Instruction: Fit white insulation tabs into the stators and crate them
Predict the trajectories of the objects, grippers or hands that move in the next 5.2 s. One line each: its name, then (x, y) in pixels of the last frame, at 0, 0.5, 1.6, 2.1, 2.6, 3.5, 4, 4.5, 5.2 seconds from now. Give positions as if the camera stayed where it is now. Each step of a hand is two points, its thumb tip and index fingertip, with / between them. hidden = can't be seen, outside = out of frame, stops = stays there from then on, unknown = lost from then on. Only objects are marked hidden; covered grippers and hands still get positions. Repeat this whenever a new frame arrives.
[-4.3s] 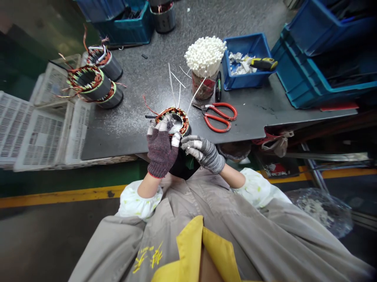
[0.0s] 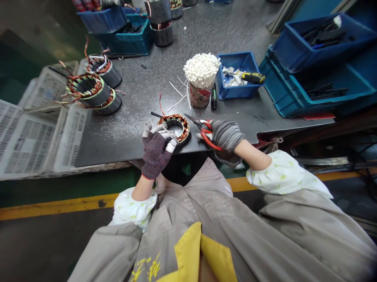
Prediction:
copper-wound stator with white ties: (175, 130) (174, 130) (175, 128) (174, 130) (139, 133) hidden hidden hidden hidden
red-handled scissors: (205, 130) (201, 141) (231, 117) (237, 117) stops
stator with green insulation: (90, 89) (90, 89) (90, 89) (90, 89) (90, 89) (90, 89) (73, 79) (73, 77) (108, 67)
left hand: (172, 140)/(173, 138) (162, 136)/(168, 131) (187, 144)/(188, 130) (188, 145)/(180, 130) (137, 132)/(145, 131) (182, 130)/(179, 119) (96, 77)/(79, 76) (97, 82)/(77, 80) (126, 80)/(111, 74)
right hand: (198, 135)/(208, 129) (202, 149)/(206, 141) (227, 116)/(236, 114) (200, 133)/(200, 120) (203, 133)/(200, 123) stops

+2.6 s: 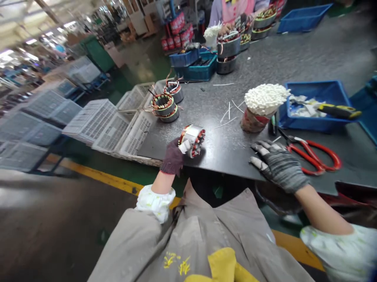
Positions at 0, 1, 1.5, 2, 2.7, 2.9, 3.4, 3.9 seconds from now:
stator with green insulation: (164, 105) (164, 105) (159, 94) (159, 93) (182, 88) (186, 80) (185, 76) (185, 76)
left hand: (193, 140)/(196, 140) (228, 148)/(227, 136) (172, 94)/(162, 93) (171, 97)/(159, 95) (191, 97)/(181, 92) (197, 89)/(187, 83) (222, 113)/(222, 91) (233, 106)/(232, 93)

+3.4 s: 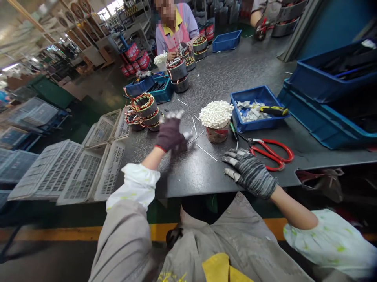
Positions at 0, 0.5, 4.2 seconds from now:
blue bin of white insulation tabs: (256, 108) (256, 108) (271, 107)
left hand: (189, 132)/(182, 112) (197, 122)/(193, 110) (252, 120)/(244, 123)
right hand: (226, 167)/(221, 160) (226, 167)/(222, 161) (290, 141)/(277, 139)

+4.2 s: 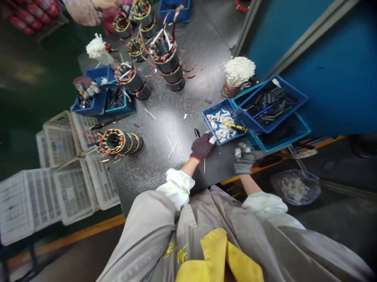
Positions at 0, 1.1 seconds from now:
left hand: (212, 138)/(208, 135) (181, 132)/(185, 126)
right hand: (235, 148)/(229, 143) (190, 153)/(186, 148)

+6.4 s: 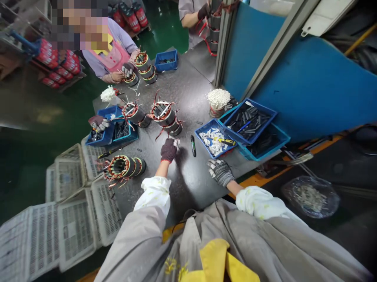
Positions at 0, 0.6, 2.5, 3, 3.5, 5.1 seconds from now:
stack of stators with long orange leads: (167, 119) (167, 119) (179, 170) (176, 174) stops
left hand: (175, 143)/(175, 143) (161, 193)/(155, 185) (191, 157)/(191, 156) (170, 168)/(171, 162) stops

